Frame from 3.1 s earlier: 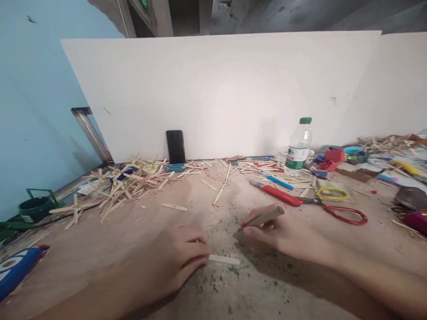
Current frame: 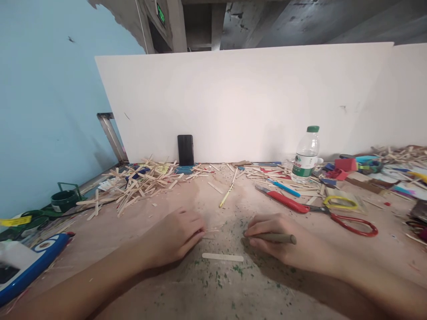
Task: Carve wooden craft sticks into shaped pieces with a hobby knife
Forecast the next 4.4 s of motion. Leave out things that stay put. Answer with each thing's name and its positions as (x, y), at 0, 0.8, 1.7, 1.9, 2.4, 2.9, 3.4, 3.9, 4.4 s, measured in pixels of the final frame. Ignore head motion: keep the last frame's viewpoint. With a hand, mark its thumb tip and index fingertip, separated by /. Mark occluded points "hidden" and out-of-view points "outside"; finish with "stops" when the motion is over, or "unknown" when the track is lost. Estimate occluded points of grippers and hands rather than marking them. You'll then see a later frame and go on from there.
olive-green pen-shaped tool: (272, 237) (273, 234) (271, 232) (272, 235) (273, 241) (273, 242) (265, 249) (259, 251) (259, 249)
plain wooden craft stick: (223, 257) (223, 257) (229, 265) (230, 273) (233, 272) stops
left hand: (203, 231)/(198, 240) (202, 227)/(200, 236) (215, 259)/(211, 270) (216, 261)/(212, 274) (218, 262)/(214, 275) (215, 259)/(211, 276) (212, 257)/(213, 274) (211, 258)/(218, 272) (211, 259)/(218, 271)
right hand: (246, 240)/(254, 255) (247, 234)/(260, 250) (246, 235)/(248, 242) (243, 235)/(248, 247) (243, 246)/(240, 248) (242, 249)/(239, 254) (239, 261)/(235, 264) (233, 266)/(232, 267) (234, 264)/(232, 269)

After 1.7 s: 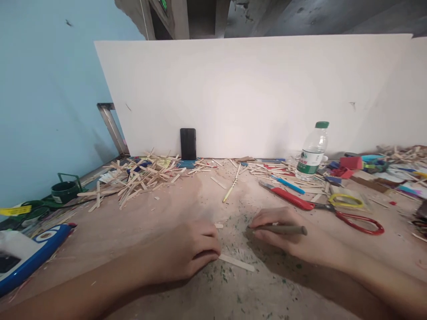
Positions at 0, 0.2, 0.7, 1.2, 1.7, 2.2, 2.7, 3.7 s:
olive-green pen-shaped tool: (278, 229) (280, 233) (282, 239) (281, 240) (273, 246) (266, 248) (266, 247) (269, 252)
plain wooden craft stick: (235, 261) (236, 270) (239, 269) (239, 269) (240, 268) (239, 268) stops
left hand: (220, 255)/(215, 266) (221, 257)/(217, 270) (223, 258)/(218, 271) (220, 256)/(215, 272) (217, 253)/(218, 270) (216, 254)/(223, 268) (216, 255)/(222, 267) (224, 281)/(220, 273)
right hand: (253, 232)/(253, 239) (250, 232)/(254, 244) (251, 243)/(246, 245) (249, 247)/(245, 251) (245, 258)/(241, 260) (239, 263)/(237, 264) (240, 261)/(238, 266) (240, 262)/(239, 271)

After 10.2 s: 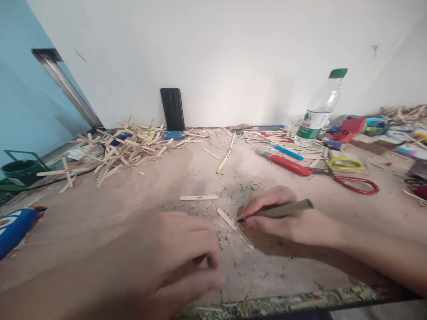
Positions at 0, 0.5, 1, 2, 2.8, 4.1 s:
olive-green pen-shaped tool: (277, 212) (274, 222) (273, 218) (267, 211) (266, 211) hidden
plain wooden craft stick: (235, 228) (237, 239) (233, 237) stops
left hand: (222, 265)/(209, 272) (232, 308)/(235, 237) outside/(244, 256) outside/(238, 254) (224, 311)/(238, 254) (220, 312)/(239, 252)
right hand: (243, 223)/(242, 229) (244, 237)/(239, 240) (243, 234)/(238, 235) (240, 232)/(234, 227) (239, 229)/(239, 231) unknown

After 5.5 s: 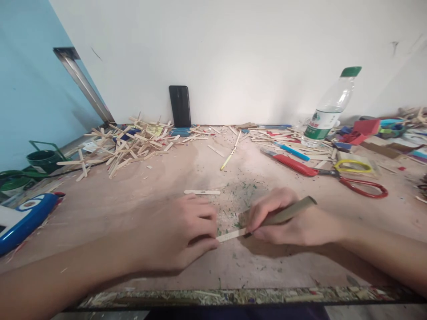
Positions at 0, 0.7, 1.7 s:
olive-green pen-shaped tool: (280, 217) (269, 223) (272, 230)
left hand: (220, 240)/(210, 249) (230, 277)/(234, 227) (231, 278)/(236, 222)
right hand: (250, 236)/(250, 240) (236, 239)/(233, 241) (234, 238)/(240, 245)

